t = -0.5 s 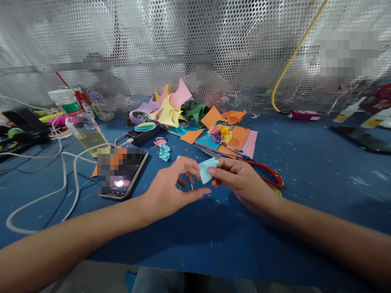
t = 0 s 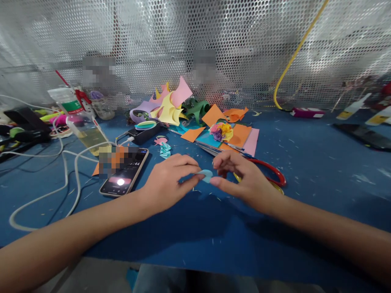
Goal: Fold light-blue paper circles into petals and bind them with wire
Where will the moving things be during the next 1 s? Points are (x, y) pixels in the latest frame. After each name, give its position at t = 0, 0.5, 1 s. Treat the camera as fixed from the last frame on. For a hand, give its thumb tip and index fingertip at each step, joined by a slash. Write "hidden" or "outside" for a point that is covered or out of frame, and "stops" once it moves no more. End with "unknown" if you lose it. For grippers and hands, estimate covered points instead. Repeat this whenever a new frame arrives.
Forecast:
light-blue folded paper circle: (206, 176) (201, 208) (202, 208)
left hand: (202, 177)/(201, 179) (205, 201)/(201, 203) (201, 199)/(199, 201)
right hand: (210, 177)/(212, 172) (204, 193)/(204, 196) (207, 199)/(203, 200)

